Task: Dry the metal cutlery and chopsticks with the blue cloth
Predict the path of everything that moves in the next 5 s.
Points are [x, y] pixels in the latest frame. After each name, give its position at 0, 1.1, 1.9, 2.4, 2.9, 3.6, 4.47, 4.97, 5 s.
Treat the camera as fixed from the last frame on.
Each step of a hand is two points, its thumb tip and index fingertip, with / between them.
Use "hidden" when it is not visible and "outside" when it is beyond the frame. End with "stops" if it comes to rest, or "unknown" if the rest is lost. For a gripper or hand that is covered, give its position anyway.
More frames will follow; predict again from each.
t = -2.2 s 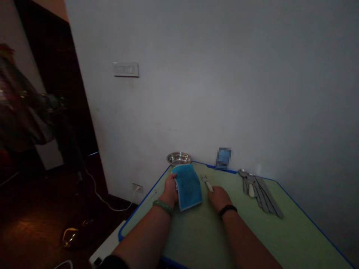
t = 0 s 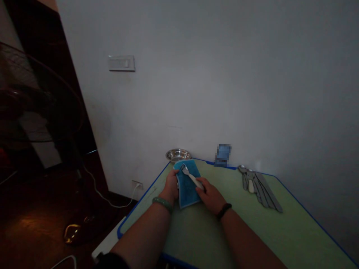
left hand: [181, 170]/[190, 171] [179, 169]/[189, 170] [179, 169]/[189, 170] [179, 169]/[189, 170] [179, 169]/[190, 169] [177, 168]/[187, 168] [178, 170]/[188, 169] [175, 170]/[184, 168] [175, 170]/[184, 168]
right hand: [198, 189]/[195, 179] [199, 189]/[196, 179] [203, 181]/[200, 179] [201, 183]/[199, 176] [198, 191]/[197, 177] [197, 193]/[195, 180] [199, 189]/[196, 178] [202, 182]/[198, 179] [202, 182]/[198, 179]

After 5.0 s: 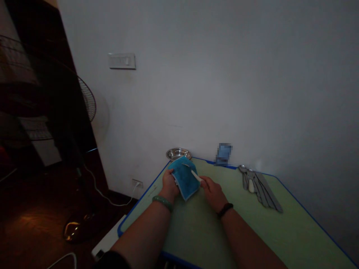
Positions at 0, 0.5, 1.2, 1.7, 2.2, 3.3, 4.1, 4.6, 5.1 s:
blue cloth: [185, 178] [186, 179] [189, 182] [191, 184] [191, 184] [191, 183] [190, 184] [189, 183] [188, 181]
left hand: [175, 169]/[184, 167] [177, 169]/[186, 168] [181, 169]/[191, 170] stops
right hand: [202, 181]/[199, 178] [207, 177]/[203, 178] [204, 180]/[200, 179] [203, 180]/[201, 178] [204, 184]/[204, 177] [204, 180]/[200, 176] [200, 184]/[200, 175] [198, 187]/[198, 176] [198, 189]/[197, 177]

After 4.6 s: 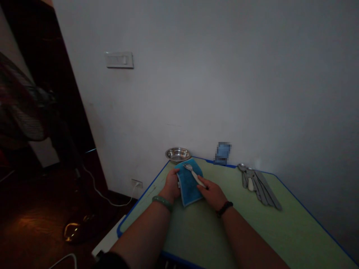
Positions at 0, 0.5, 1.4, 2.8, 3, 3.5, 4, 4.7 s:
white-handled fork: [195, 176] [194, 177] [194, 175] [196, 173] [195, 174] [194, 176] [192, 177] [203, 180]
right hand: [198, 186]/[197, 176] [197, 188]/[196, 177] [200, 183]/[198, 176] [201, 182]/[201, 174] [200, 184]/[199, 176] [199, 185]/[197, 178] [200, 186]/[196, 180] [211, 189]/[209, 185]

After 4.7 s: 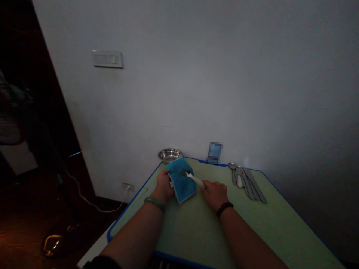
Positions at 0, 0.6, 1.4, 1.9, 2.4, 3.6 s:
blue cloth: [181, 180] [180, 180] [180, 179] [179, 179] [179, 179] [171, 180]
white-handled fork: [194, 179] [206, 175] [240, 174] [247, 179] stops
right hand: [203, 188]/[201, 184] [211, 185]/[210, 182] [239, 181]/[239, 181] [248, 186]/[249, 187] [243, 181]/[245, 179] [180, 178]/[178, 177]

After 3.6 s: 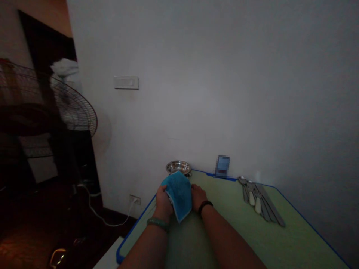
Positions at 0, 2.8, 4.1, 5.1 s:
blue cloth: [179, 194] hidden [189, 198] [188, 196]
white-handled fork: hidden [204, 187] [193, 194] [192, 196]
right hand: [189, 192]/[187, 191] [210, 194]/[209, 192] [199, 205]/[199, 193] [196, 209]/[195, 197]

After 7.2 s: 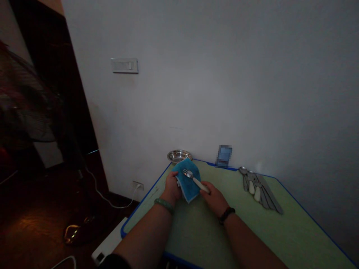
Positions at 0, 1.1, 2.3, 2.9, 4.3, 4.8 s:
right hand: [201, 190]/[200, 182] [204, 185]/[202, 190] [202, 186]/[199, 180] stops

